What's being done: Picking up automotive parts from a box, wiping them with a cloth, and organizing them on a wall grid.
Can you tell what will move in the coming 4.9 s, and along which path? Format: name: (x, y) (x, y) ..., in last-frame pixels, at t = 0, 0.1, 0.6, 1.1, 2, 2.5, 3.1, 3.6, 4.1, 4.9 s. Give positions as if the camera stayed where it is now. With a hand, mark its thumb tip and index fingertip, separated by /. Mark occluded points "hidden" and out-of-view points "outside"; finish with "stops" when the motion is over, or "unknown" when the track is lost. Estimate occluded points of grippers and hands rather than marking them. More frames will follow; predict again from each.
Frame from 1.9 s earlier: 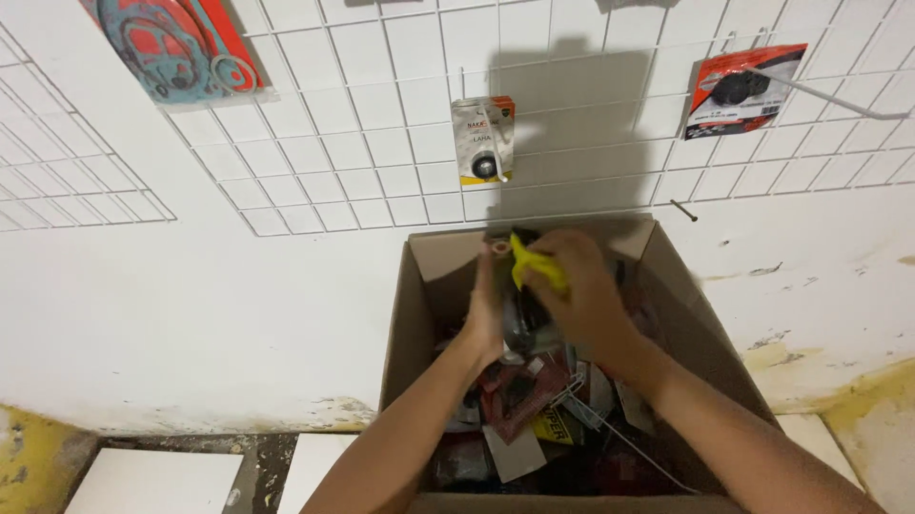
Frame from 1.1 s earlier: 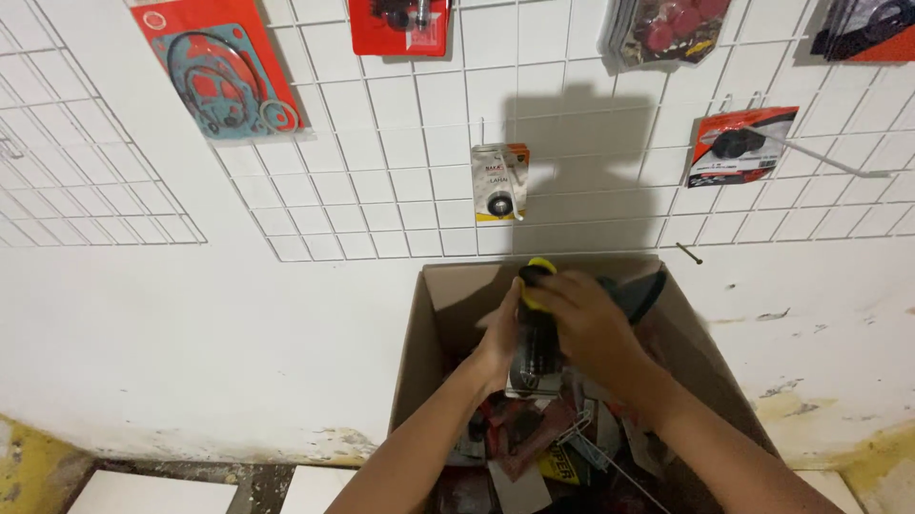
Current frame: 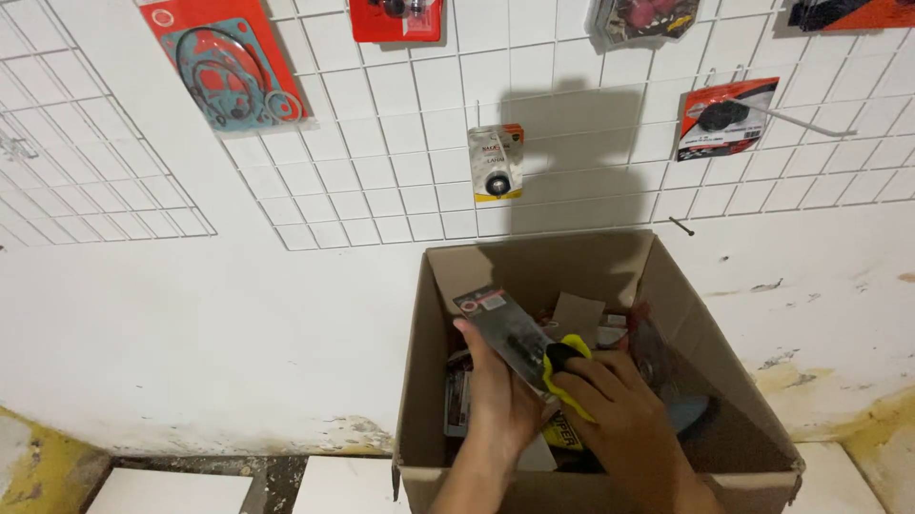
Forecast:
grey blister pack with red label: (510, 340) (514, 341) (528, 346) (520, 332) (514, 341) (524, 344) (537, 354) (543, 354) (562, 363) (523, 344)
yellow and dark grey cloth: (576, 371) (581, 370) (545, 370) (562, 369) (577, 398) (579, 384) (570, 326) (568, 321) (582, 300) (600, 357)
left hand: (457, 323)/(542, 322) (490, 338)/(540, 328) (490, 357)/(537, 339) (490, 353)/(537, 354) (525, 369)/(524, 346) (515, 362)/(525, 338) (508, 357)/(534, 339) (524, 362)/(534, 334) (538, 369)/(552, 347) (505, 359)/(524, 336)
right hand: (569, 412)/(556, 381) (574, 415)/(560, 385) (549, 391)/(539, 336) (528, 400)/(504, 360) (589, 431)/(560, 383) (588, 414)/(563, 366) (558, 361)/(542, 331) (557, 345)/(549, 309) (570, 327)/(541, 308) (585, 381)/(566, 355)

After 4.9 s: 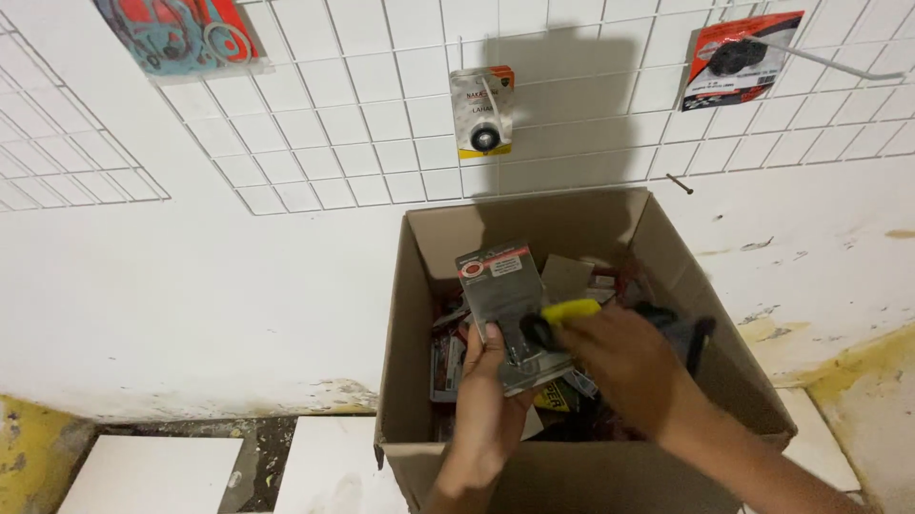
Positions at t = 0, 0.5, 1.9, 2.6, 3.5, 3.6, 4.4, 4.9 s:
grey blister pack with red label: (510, 314) (513, 312) (543, 339) (545, 335) (516, 327) (508, 324) (519, 306) (536, 339)
yellow and dark grey cloth: (593, 326) (612, 354) (601, 289) (575, 286) (620, 342) (624, 364) (561, 350) (584, 298)
left hand: (490, 331)/(511, 305) (489, 330)/(507, 301) (490, 316)/(537, 299) (518, 334)/(526, 308) (489, 334)/(505, 300) (482, 333)/(497, 296) (493, 337)/(515, 313) (501, 339)/(523, 318)
right hand: (577, 351)/(556, 324) (581, 399)/(558, 364) (534, 307)/(525, 290) (543, 295)/(524, 282) (580, 356)/(560, 330) (576, 387)/(555, 358) (542, 366)/(518, 329) (561, 326)/(534, 308)

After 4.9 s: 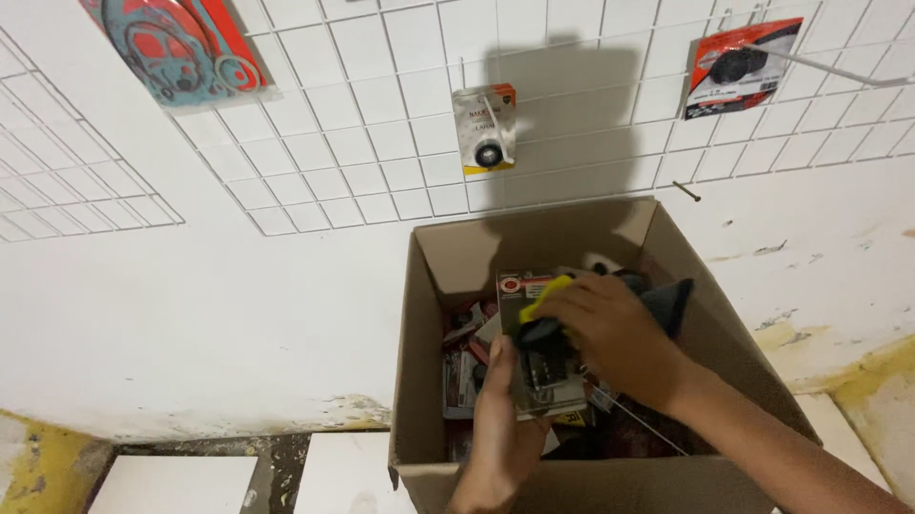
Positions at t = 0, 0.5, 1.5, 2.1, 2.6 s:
grey blister pack with red label: (539, 347) (544, 349) (536, 340) (532, 335) (501, 331)
yellow and dark grey cloth: (586, 306) (569, 282) (618, 270) (579, 296) (596, 382)
left hand: (503, 347)/(525, 326) (510, 345)/(516, 329) (503, 343)/(505, 325) (509, 336)/(525, 301) (478, 335)/(508, 307)
right hand: (563, 334)/(536, 316) (555, 298)/(527, 277) (606, 266)/(612, 236) (578, 321)/(540, 297) (560, 400)/(542, 389)

